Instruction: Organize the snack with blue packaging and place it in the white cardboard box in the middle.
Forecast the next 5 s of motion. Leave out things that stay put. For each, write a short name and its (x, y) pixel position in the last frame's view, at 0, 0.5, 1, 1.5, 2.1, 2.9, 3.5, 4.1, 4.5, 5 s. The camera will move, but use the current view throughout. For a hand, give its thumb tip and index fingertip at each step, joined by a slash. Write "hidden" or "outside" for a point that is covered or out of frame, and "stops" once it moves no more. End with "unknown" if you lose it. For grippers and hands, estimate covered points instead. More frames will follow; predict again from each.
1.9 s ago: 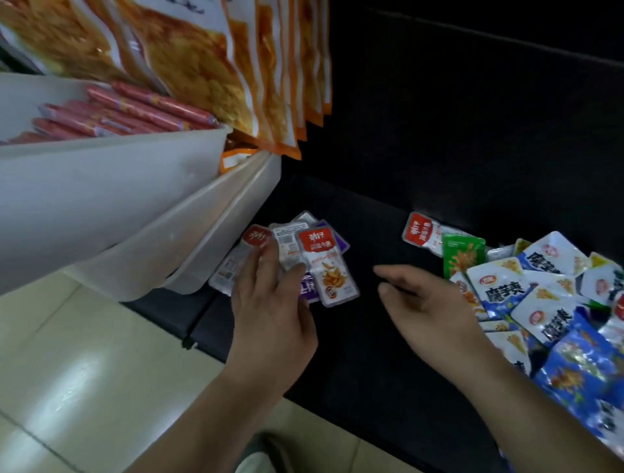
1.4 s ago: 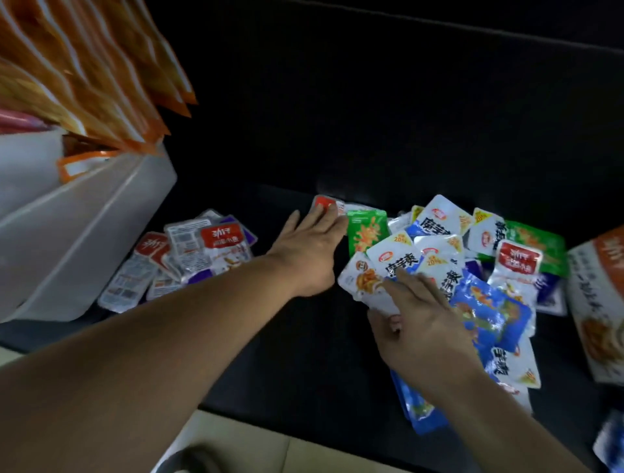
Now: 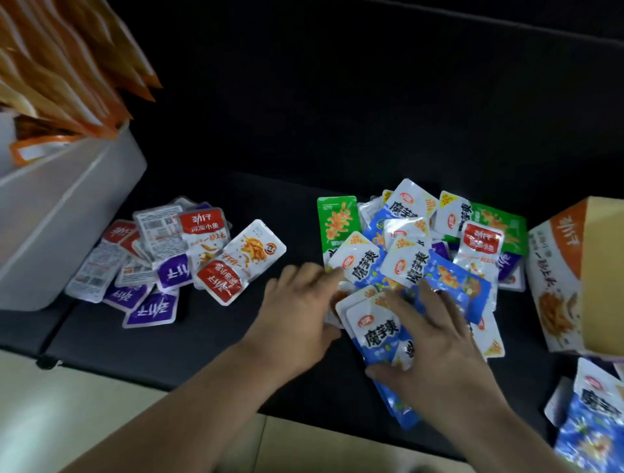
red and white snack packet: (336, 307) (331, 310) (195, 253) (206, 251) stops
stack of blue snack packets: (395, 341) (410, 315) (429, 316) (445, 320) (418, 319) (381, 353) (361, 315) (418, 296) (450, 319) (510, 367)
blue snack packet: (437, 275) (437, 275) (437, 275) (437, 275) (437, 275) (388, 281) (391, 290) (467, 260) (459, 299) hidden
bunch of blue snack packets: hidden hidden hidden hidden hidden hidden hidden hidden (383, 284) (399, 309)
left hand: (344, 328)/(344, 265) (325, 321)/(316, 294) (192, 279)/(182, 264) (372, 335)/(362, 310) (400, 326)/(405, 311) (379, 356)/(365, 353) (355, 320)/(345, 311) (399, 302)/(397, 293) (428, 317)/(430, 300) (394, 334)/(399, 296)
right hand: (364, 358)/(391, 277) (388, 332)/(398, 294) (314, 315)/(317, 297) (432, 332)/(449, 302) (465, 329)/(465, 314) (392, 315)/(410, 261) (408, 295)/(407, 274) (484, 281)/(511, 252) (464, 327)/(455, 290) (486, 356)/(533, 299)

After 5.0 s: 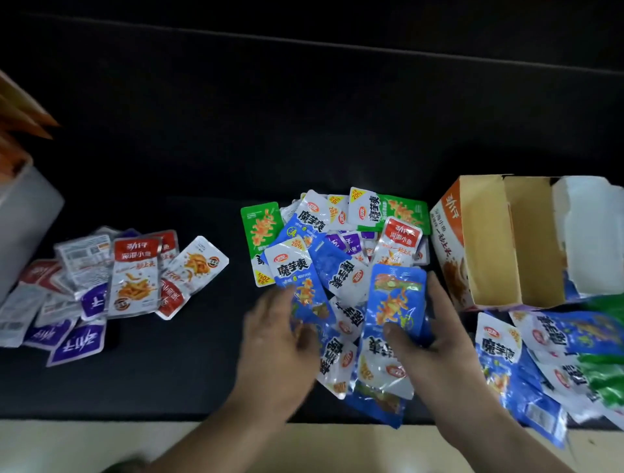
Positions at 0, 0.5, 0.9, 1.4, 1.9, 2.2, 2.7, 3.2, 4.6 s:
stack of blue snack packets: (392, 330) (390, 314) (344, 292) (336, 286) (394, 305) (428, 350) (488, 384) (485, 383) (457, 342)
bunch of blue snack packets: (307, 297) (307, 311) (304, 319) (292, 297) (341, 303) (412, 319) (504, 355) (492, 357) (476, 384)
left hand: (311, 322)/(312, 287) (281, 296)/(277, 274) (310, 345)/(278, 324) (295, 292)/(275, 259) (347, 282)/(358, 274) (436, 346)/(430, 294) (501, 377)/(498, 325) (494, 387)/(467, 317) (443, 367)/(439, 336)
right hand: (386, 325)/(415, 269) (389, 310)/(403, 276) (339, 284)/(344, 267) (327, 284)/(336, 260) (392, 304)/(414, 255) (444, 346)/(479, 296) (508, 389)/(559, 383) (518, 378)/(605, 367) (480, 388)/(485, 357)

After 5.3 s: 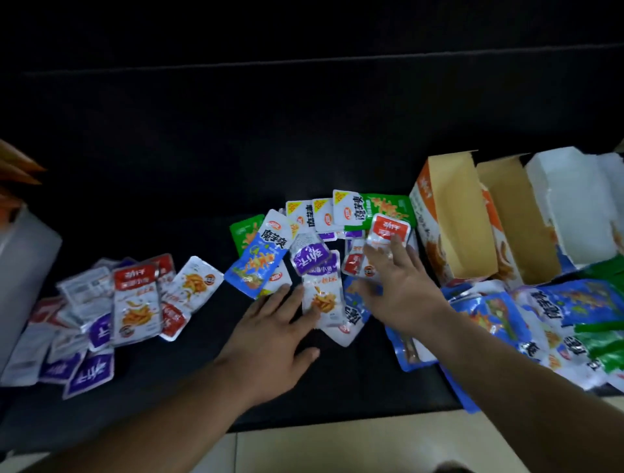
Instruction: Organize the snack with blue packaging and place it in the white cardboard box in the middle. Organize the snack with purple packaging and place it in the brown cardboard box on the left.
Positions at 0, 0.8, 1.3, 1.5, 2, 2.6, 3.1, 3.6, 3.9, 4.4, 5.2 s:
blue snack packet: (261, 255) (284, 283) (336, 275) (403, 316) (403, 306) (399, 322) (395, 336) stops
blue snack packet: (351, 314) (351, 314) (351, 314) (351, 314) (351, 314) (351, 314) (351, 314) (321, 327) (322, 323) (350, 343) (427, 325)
purple and white snack packet: (320, 286) (320, 286) (320, 286) (320, 286) (308, 326) (284, 310) (246, 319) (122, 291) (135, 279) stops
red and white snack packet: (383, 244) (334, 294) (347, 299) (347, 299) (347, 299) (329, 288) (233, 299) (153, 286) (177, 268) stops
left hand: (314, 352)/(311, 316) (274, 309)/(268, 281) (319, 270)/(314, 247) (361, 314)/(371, 301) (325, 348)/(302, 299) (295, 340)/(267, 306) (229, 293)/(237, 289) (135, 298)/(135, 283) (211, 299)/(208, 277) (345, 342)/(337, 328) (323, 300)/(316, 257)
right hand: (356, 280)/(365, 241) (324, 330)/(326, 289) (368, 292)/(379, 280) (407, 302)/(424, 294) (385, 327)/(382, 305) (349, 309)/(339, 285) (253, 339)/(239, 294) (291, 331)/(283, 293) (324, 343)/(310, 308) (360, 319)/(378, 300) (404, 348)/(402, 325)

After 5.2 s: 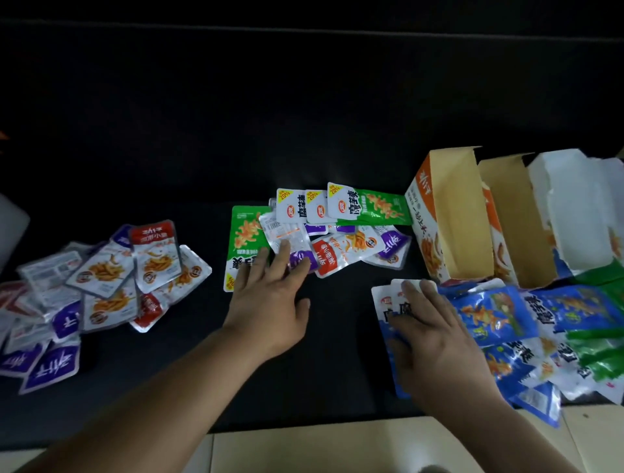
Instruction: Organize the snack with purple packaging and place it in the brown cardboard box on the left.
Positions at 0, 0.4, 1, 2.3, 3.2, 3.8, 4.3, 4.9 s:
blue snack packet: (419, 327) (395, 340) stops
bunch of green snack packets: (353, 206) (345, 206) (293, 251) (389, 282) (533, 325) (543, 324) stops
green snack packet: (247, 244) (243, 257) (218, 273) (245, 262) stops
purple and white snack packet: (288, 242) (276, 284) (270, 298) (262, 278) (262, 278) (262, 278) (269, 288) (256, 306)
left hand: (311, 296)/(306, 250) (293, 322)/(286, 271) (284, 314)/(274, 268) (360, 257)/(369, 255) (504, 341)/(506, 314) (413, 339)/(422, 309) (287, 338)/(282, 272) (257, 318)/(263, 300)
right hand: (393, 349)/(392, 325) (336, 238)/(341, 188) (312, 265)/(306, 239) (457, 300)/(485, 248) (597, 321)/outside (499, 330)/(497, 314) (341, 342)/(346, 292) (293, 264)/(291, 242)

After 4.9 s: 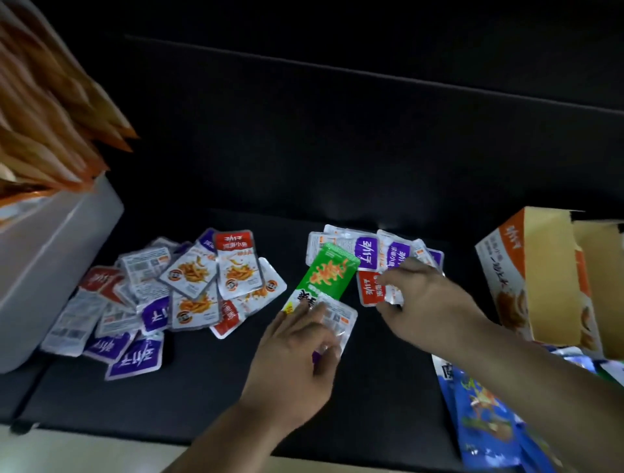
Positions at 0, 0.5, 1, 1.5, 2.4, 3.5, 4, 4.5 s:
green snack packet: (324, 281) (340, 283) (360, 277) (462, 322) (516, 372) stops
purple and white snack packet: (330, 332) (335, 336) (349, 317) (361, 327) (372, 304) (348, 361) (284, 304) (192, 285)
bunch of purple and red snack packets: (378, 257) (378, 257) (378, 257) (378, 257) (381, 262) (344, 296) (285, 287) (198, 276)
left hand: (343, 348)/(343, 328) (326, 329)/(315, 306) (340, 326)/(353, 305) (376, 323)/(381, 297) (386, 306)/(373, 257) (359, 363)/(321, 296) (268, 310)/(252, 287) (145, 281)/(130, 252)
right hand: (377, 297)/(375, 275) (367, 338)/(352, 308) (377, 288)/(385, 265) (466, 312)/(468, 316) (430, 323)/(425, 289) (381, 341)/(395, 279) (348, 288)/(343, 280) (236, 238)/(235, 233)

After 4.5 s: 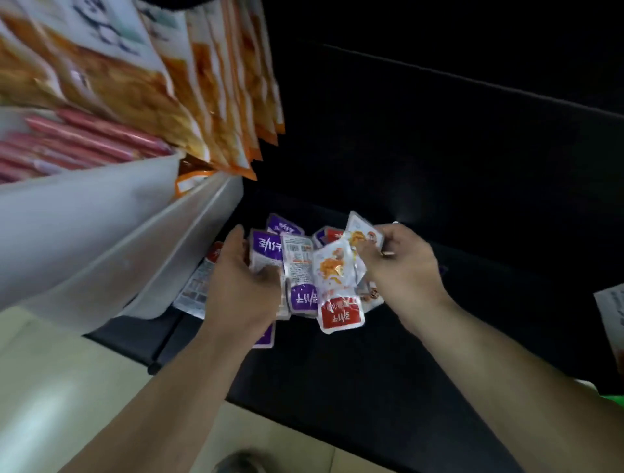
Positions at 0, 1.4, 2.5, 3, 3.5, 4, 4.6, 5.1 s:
bunch of purple and red snack packets: (310, 268) (281, 262) stops
red and white snack packet: hidden (288, 297) (425, 323) (417, 275) (406, 262) (400, 256) stops
purple and white snack packet: hidden (309, 272) (470, 299) (466, 294) (473, 284) (463, 275) stops
pair of purple and white snack packets: hidden (320, 303) (320, 303) (320, 303) (320, 303) (326, 300) (356, 312) (390, 312)
left hand: (276, 265)/(267, 236) (298, 335)/(282, 278) (371, 311)/(431, 281) (404, 331)/(402, 300) (324, 332)/(298, 295) (322, 322)/(310, 289) (320, 317)/(335, 308) (302, 312)/(286, 262)
right hand: (364, 241)/(364, 235) (331, 306)/(340, 272) (469, 319)/(473, 309) (450, 322)/(442, 298) (389, 301)/(389, 266) (361, 303)/(367, 262) (383, 274)/(375, 302) (385, 289)/(406, 271)

